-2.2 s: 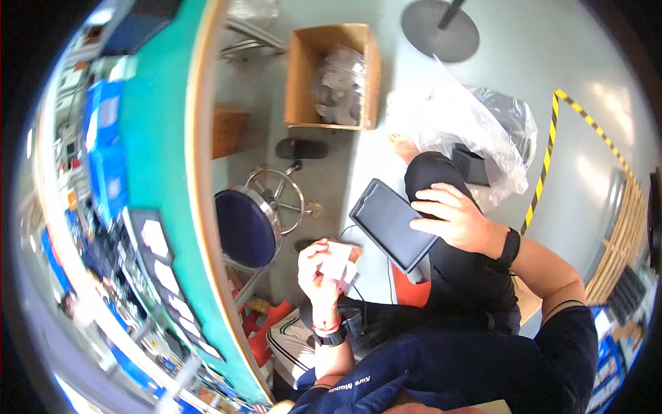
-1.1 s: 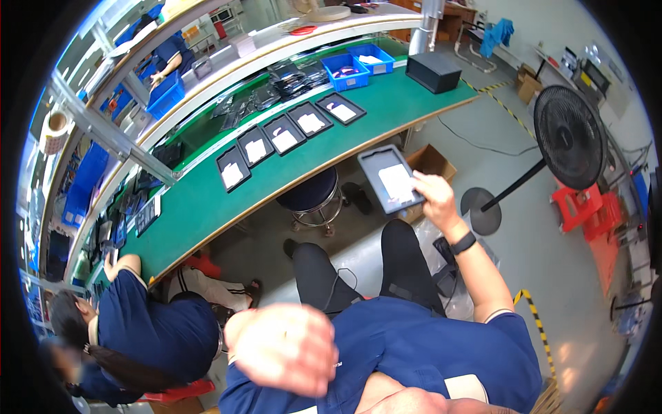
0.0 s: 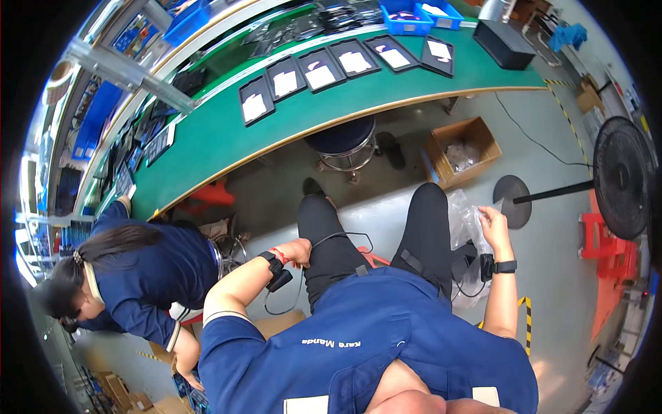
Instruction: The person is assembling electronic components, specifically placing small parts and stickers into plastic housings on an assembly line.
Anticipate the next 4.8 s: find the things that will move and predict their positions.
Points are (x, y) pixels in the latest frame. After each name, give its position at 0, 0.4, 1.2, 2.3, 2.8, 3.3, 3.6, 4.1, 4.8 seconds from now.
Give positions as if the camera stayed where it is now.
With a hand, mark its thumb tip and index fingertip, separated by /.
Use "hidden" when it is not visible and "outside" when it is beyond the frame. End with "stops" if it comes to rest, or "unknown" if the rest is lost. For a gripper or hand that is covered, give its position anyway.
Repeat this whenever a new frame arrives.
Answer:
left hand: (306, 265)/(304, 261) (303, 165)/(301, 161) (250, 249)/(252, 251) (382, 242)/(380, 239) (411, 264)/(408, 264) (247, 218)/(252, 224) (378, 223)/(378, 229) (271, 207)/(271, 208) (296, 302)/(299, 309)
right hand: (482, 218)/(481, 209) (477, 255)/(477, 248) (471, 265)/(472, 256) (435, 173)/(432, 161) (470, 272)/(469, 270) (496, 241)/(494, 242) (486, 236)/(485, 238) (467, 237)/(466, 244) (485, 220)/(486, 226)

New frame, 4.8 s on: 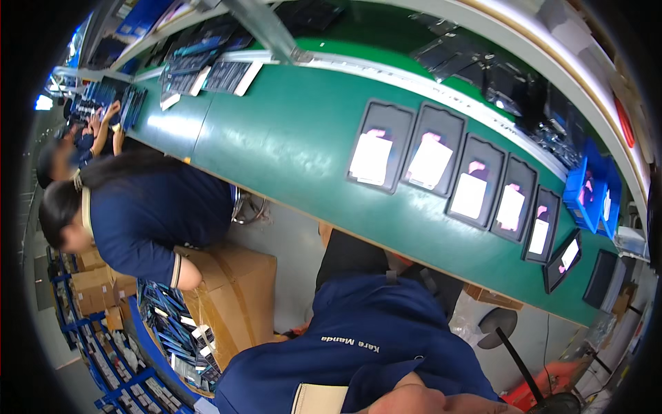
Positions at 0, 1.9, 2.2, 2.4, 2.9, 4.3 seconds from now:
left hand: (282, 311)/(280, 309) (221, 389)/(249, 390) outside outside outside (170, 294)/(170, 279)

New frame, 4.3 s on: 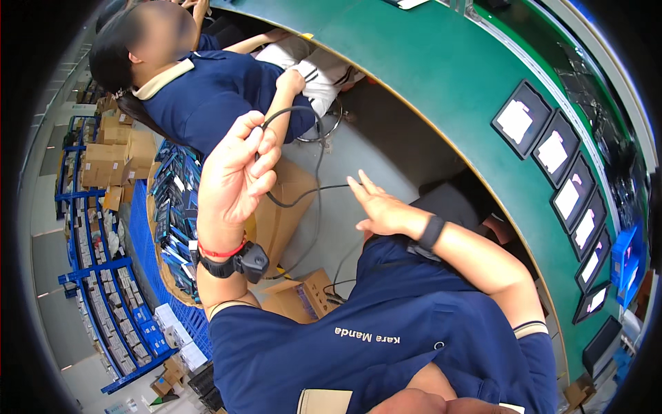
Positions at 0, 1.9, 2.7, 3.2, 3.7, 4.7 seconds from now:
left hand: (253, 134)/(264, 116) (381, 270)/(388, 265) (375, 271)/(377, 262) (371, 274)/(372, 272) (378, 286)/(380, 280) (383, 261)/(386, 259)
right hand: (361, 219)/(351, 193) (536, 273)/(532, 254) (529, 290)/(527, 271) (480, 275)/(472, 262) (404, 277)/(403, 272) (387, 264)/(387, 259)

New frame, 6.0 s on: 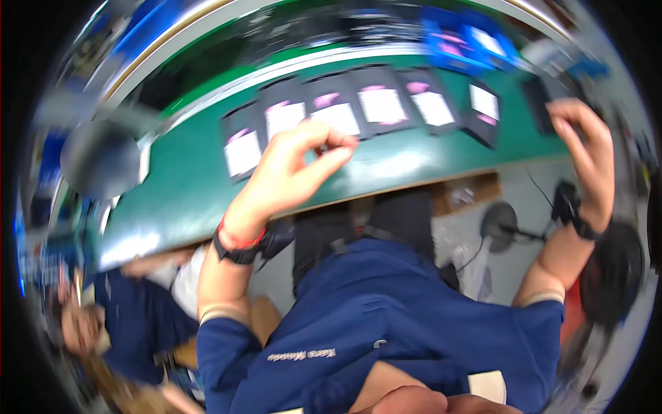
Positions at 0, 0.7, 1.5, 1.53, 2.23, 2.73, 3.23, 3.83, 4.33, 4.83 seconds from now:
left hand: (346, 157)/(352, 148) (439, 278)/(451, 260) (476, 294)/(470, 302) (474, 298)/(467, 306) (410, 283)/(410, 280) (417, 277)/(417, 276) (428, 279)/(426, 276) (425, 280)/(430, 277) (429, 279)/(435, 280) (423, 253)/(429, 251)
right hand: (559, 122)/(557, 115) (642, 183)/(639, 181) (458, 308)/(455, 302) (452, 311)/(448, 306) (426, 294)/(426, 296) (421, 290)/(426, 291) (429, 278)/(436, 276) (432, 291)/(439, 286) (430, 292)/(437, 291) (432, 308)/(429, 293)

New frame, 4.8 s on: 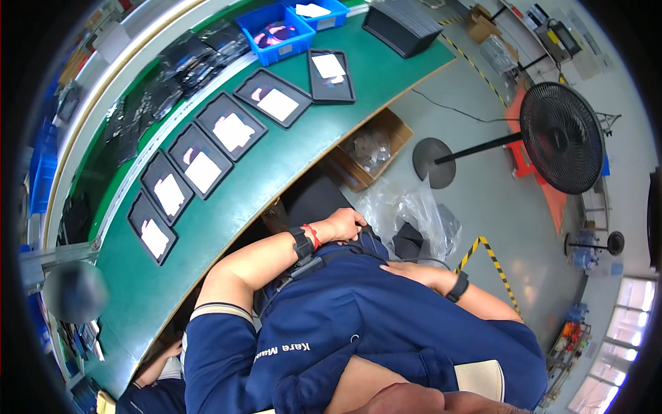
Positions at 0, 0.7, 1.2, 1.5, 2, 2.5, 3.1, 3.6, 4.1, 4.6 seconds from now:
black plastic tray: (330, 76) (316, 80) (304, 73) stops
black plastic tray: (273, 98) (252, 101) (116, 103) stops
white label with small parts: (328, 66) (312, 73) stops
silver anti-static bag with part: hidden hidden hidden (115, 146) (70, 229) (105, 240) (106, 244) (120, 234) stops
silver anti-static bag with part: hidden hidden hidden hidden hidden hidden (95, 220) (109, 212) stops
silver anti-static bag with part: hidden hidden hidden hidden hidden hidden hidden (149, 118) (149, 116) (189, 167)
silver anti-static bag with part: hidden hidden hidden hidden hidden hidden hidden (161, 89) (163, 90) (191, 129)
left hand: (357, 230)/(364, 224) (295, 168)/(291, 131) (134, 172)/(139, 137) (141, 151)/(149, 128) (109, 244)/(102, 224) (175, 248)/(155, 232) (182, 228)/(159, 208) (155, 136)/(151, 111) (143, 129)/(149, 114) (225, 195)/(200, 169)
right hand: (387, 275)/(380, 262) (323, 116)/(315, 91) (179, 122)/(160, 119) (132, 125)/(134, 122) (114, 134)/(111, 130) (101, 131)/(95, 125) (174, 197)/(171, 189) (181, 103)/(171, 100) (183, 103)/(163, 101) (228, 137)/(208, 126)

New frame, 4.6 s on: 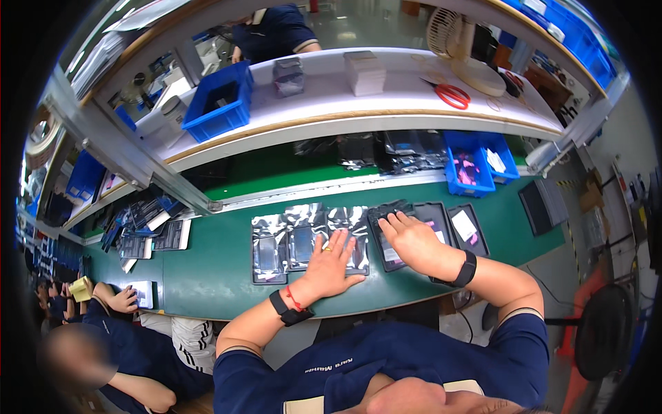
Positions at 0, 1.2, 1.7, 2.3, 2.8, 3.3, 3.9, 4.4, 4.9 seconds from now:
black plastic tray: (468, 230) (433, 230) (439, 214) (439, 214) hidden hidden hidden hidden hidden
white label with small parts: (464, 225) (431, 226) hidden hidden hidden hidden hidden hidden hidden
silver anti-static bag with part: (304, 235) (304, 235) (304, 235) (304, 235) (304, 235) (304, 235) (166, 268) (141, 301) hidden
silver anti-static bag with part: (349, 236) (324, 246) (324, 246) (324, 246) (324, 246) (324, 246) (187, 264) (188, 271) (188, 271)
silver anti-static bag with part: (391, 230) (369, 243) (369, 243) (369, 243) (369, 243) (369, 243) (211, 267) stops
silver anti-static bag with part: hidden (332, 160) (321, 159) (377, 229) (402, 227) (361, 233) (243, 259) (250, 250) (238, 258)
silver anti-static bag with part: hidden hidden hidden (320, 155) (441, 230) (366, 239) (270, 248) (286, 247) (267, 242)
left hand: (358, 274)/(351, 239) (352, 180)/(333, 152) (335, 190)/(334, 183) (365, 259)/(377, 237) (421, 278)/(412, 234) (369, 271)/(354, 226) (204, 282)/(183, 270) (274, 271)/(248, 248) (304, 270)/(286, 236)
right hand: (394, 239)/(384, 218) (426, 239)/(438, 213) (346, 167)/(345, 156) (351, 165)/(343, 160) (429, 271)/(435, 238) unknown

